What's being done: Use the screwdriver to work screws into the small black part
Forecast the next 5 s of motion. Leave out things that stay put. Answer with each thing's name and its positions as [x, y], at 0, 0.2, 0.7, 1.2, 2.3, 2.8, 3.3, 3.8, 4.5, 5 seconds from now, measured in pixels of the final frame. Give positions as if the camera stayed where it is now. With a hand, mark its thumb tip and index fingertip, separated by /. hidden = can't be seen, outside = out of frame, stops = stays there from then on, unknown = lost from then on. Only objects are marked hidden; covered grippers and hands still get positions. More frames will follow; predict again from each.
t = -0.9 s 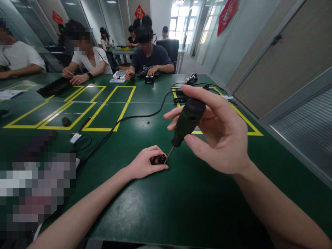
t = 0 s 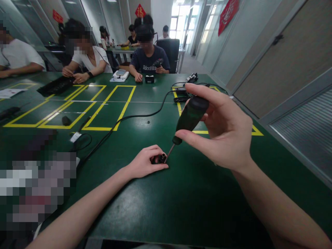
green and black screwdriver: [188, 122] [188, 121] [191, 119] [189, 121] [189, 123] [190, 122] [195, 121] [197, 122] [206, 122] [205, 124]
left hand: [170, 167]/[166, 161] [170, 167]/[166, 161] [167, 168]/[167, 161] [167, 167]/[167, 161] [166, 166]/[167, 160] [166, 165]/[168, 160] [165, 165]/[171, 156] [163, 164]/[170, 158] [168, 166]/[166, 161] [168, 165]/[173, 162]
right hand: [175, 135]/[183, 91] [180, 137]/[187, 83] [185, 131]/[187, 90] [179, 131]/[185, 94] [178, 136]/[185, 85] [182, 136]/[185, 90] [191, 134]/[196, 83] [193, 134]/[200, 83] [201, 131]/[220, 75] [202, 134]/[217, 79]

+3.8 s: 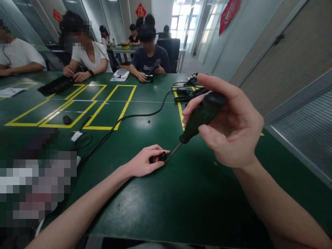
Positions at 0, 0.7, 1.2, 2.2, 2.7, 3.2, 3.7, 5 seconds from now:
green and black screwdriver: [199, 120] [208, 120] [207, 122] [208, 121] [203, 125] [199, 126] [202, 126] [206, 126]
small black part: [158, 158] [161, 160] [163, 161] [165, 159] [166, 163] stops
left hand: [164, 163]/[170, 157] [169, 165]/[167, 160] [169, 164]/[173, 161] [166, 167]/[174, 157] [175, 171]/[174, 162] stops
right hand: [194, 133]/[202, 81] [202, 129]/[223, 72] [203, 132]/[219, 76] [202, 133]/[223, 77] [199, 133]/[196, 85] [188, 135]/[194, 103] [186, 137]/[187, 98] [186, 137]/[190, 102]

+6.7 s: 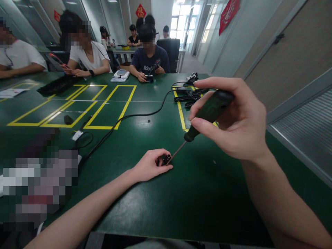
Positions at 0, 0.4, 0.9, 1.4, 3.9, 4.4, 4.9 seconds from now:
green and black screwdriver: [204, 118] [211, 116] [215, 115] [214, 116] [220, 145] [243, 122] [246, 92]
small black part: [164, 160] [164, 161] [164, 161] [164, 161] [93, 126] [154, 145] [154, 151]
left hand: [172, 168]/[170, 162] [174, 169]/[171, 163] [172, 172]/[170, 163] [171, 170]/[169, 161] [100, 125]/[83, 115] [157, 149]/[155, 131] [160, 157]/[162, 149]
right hand: [186, 124]/[193, 89] [191, 124]/[201, 83] [196, 117]/[204, 80] [193, 118]/[200, 85] [192, 137]/[194, 146] [217, 114]/[211, 132] [209, 78]/[208, 119]

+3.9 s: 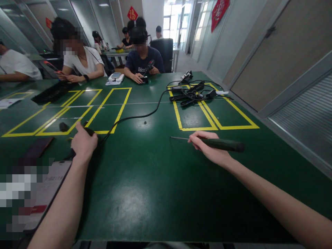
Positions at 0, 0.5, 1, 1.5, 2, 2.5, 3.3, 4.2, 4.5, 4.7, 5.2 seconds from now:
green and black screwdriver: [215, 143] [235, 119] [227, 90] [182, 111] [170, 117] [170, 117] [170, 112] [168, 116] [171, 113] [172, 114] [169, 112]
small black part: [89, 132] [151, 147] [151, 153] [154, 155] stops
left hand: [96, 130]/[78, 121] [154, 151]/[151, 132] [157, 159]/[159, 150] [161, 161]/[163, 151] [162, 160]/[163, 153] stops
right hand: [187, 136]/[190, 145] [208, 112]/[205, 131] [188, 79]/[197, 119] [155, 120]/[174, 137] [140, 132]/[170, 140] [139, 131]/[163, 132] [159, 121]/[159, 89] [163, 118]/[160, 92] [167, 115]/[161, 88] [171, 112]/[164, 81] [171, 114]/[159, 82]

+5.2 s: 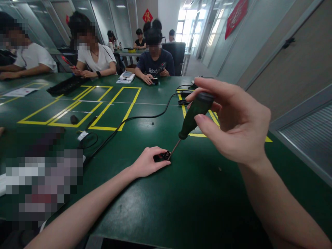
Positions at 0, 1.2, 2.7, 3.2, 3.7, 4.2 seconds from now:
green and black screwdriver: [192, 117] [191, 118] [181, 109] [192, 102] [184, 107] [182, 108]
small black part: [162, 157] [162, 156] [161, 144] stops
left hand: [170, 163]/[171, 157] [170, 161]/[170, 155] [171, 150]/[168, 145] stops
right hand: [192, 119]/[188, 86] [185, 122]/[182, 84] [173, 115]/[186, 64] [179, 108]/[201, 58] [172, 116]/[187, 68] [170, 116]/[181, 74]

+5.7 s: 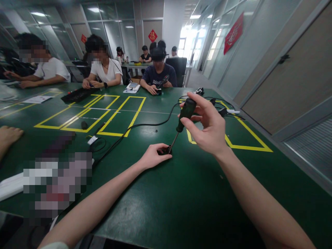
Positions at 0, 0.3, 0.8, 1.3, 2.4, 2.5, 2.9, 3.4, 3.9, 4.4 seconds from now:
green and black screwdriver: [184, 117] [186, 116] [185, 117] [184, 118] [185, 117] [186, 117] [190, 117] stops
right hand: [180, 120]/[182, 95] [181, 119]/[184, 94] [181, 120]/[184, 95] [177, 123]/[181, 97] [176, 125]/[185, 89] [176, 124]/[186, 88] [183, 121]/[188, 91] stops

